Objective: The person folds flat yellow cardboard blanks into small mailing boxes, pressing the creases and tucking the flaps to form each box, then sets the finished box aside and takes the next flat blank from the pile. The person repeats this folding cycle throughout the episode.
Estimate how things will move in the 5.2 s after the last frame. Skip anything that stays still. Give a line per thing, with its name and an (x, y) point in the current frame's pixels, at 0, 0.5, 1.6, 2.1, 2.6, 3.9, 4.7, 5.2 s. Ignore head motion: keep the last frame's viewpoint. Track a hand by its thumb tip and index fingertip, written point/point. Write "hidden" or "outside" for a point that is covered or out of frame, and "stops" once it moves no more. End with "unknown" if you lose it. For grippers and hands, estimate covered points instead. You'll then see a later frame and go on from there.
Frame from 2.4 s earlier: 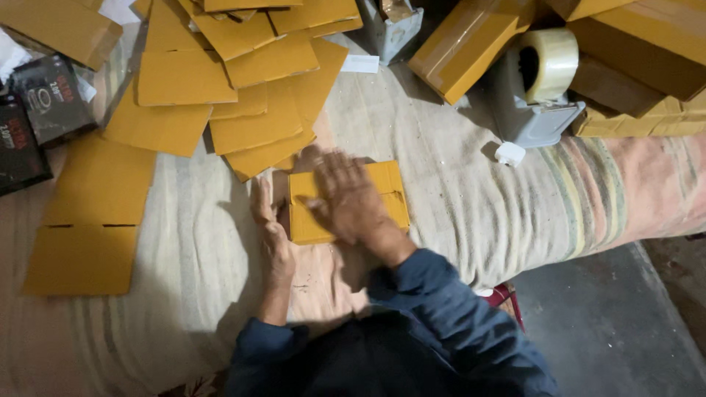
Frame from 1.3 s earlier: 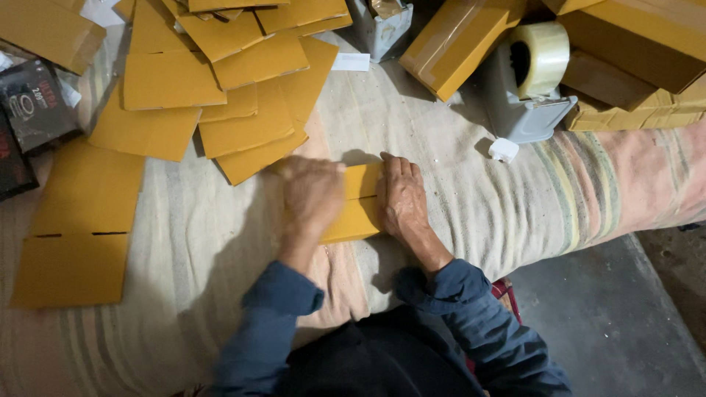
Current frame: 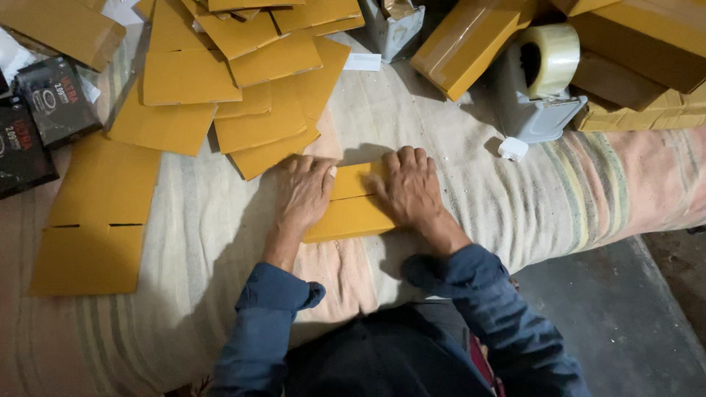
left hand: (339, 172)/(336, 157) (343, 248)/(335, 186) (338, 176)/(324, 167) (345, 165)/(338, 163) (328, 196)/(288, 180) (295, 217)/(313, 187) (301, 214)/(295, 187) (361, 184)/(353, 152)
right hand: (368, 183)/(386, 159) (353, 237)/(351, 169) (344, 183)/(353, 159) (347, 177)/(354, 166) (383, 186)/(409, 163) (406, 204)/(393, 164) (327, 175)/(332, 158) (379, 167)/(383, 147)

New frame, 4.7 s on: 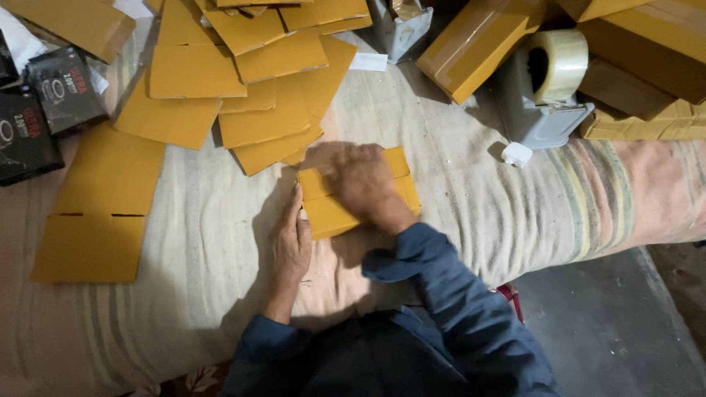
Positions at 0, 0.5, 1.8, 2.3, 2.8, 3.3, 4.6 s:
left hand: (302, 212)/(297, 185) (363, 184)/(356, 152) (345, 162)/(332, 161) (358, 162)/(347, 162) (330, 154)/(326, 150) (333, 156)/(329, 154) (327, 183)/(308, 165)
right hand: (329, 174)/(336, 157) (382, 167)/(387, 148) (407, 169)/(402, 153) (406, 167)/(403, 155) (332, 164)/(341, 161) (331, 163)/(340, 158) (400, 182)/(414, 155)

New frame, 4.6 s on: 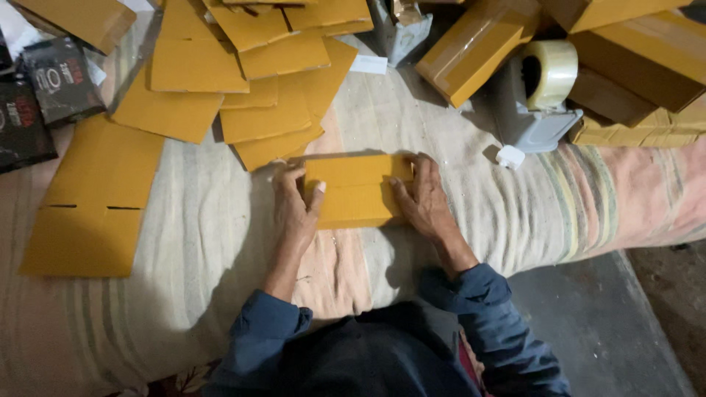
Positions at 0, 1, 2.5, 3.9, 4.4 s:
left hand: (325, 181)/(305, 164) (321, 206)/(305, 164) (299, 220)/(299, 192) (341, 174)/(328, 170) (363, 232)/(346, 176)
right hand: (396, 183)/(410, 157) (392, 198)/(393, 155) (311, 195)/(315, 164) (376, 189)/(379, 156) (373, 188)/(387, 156)

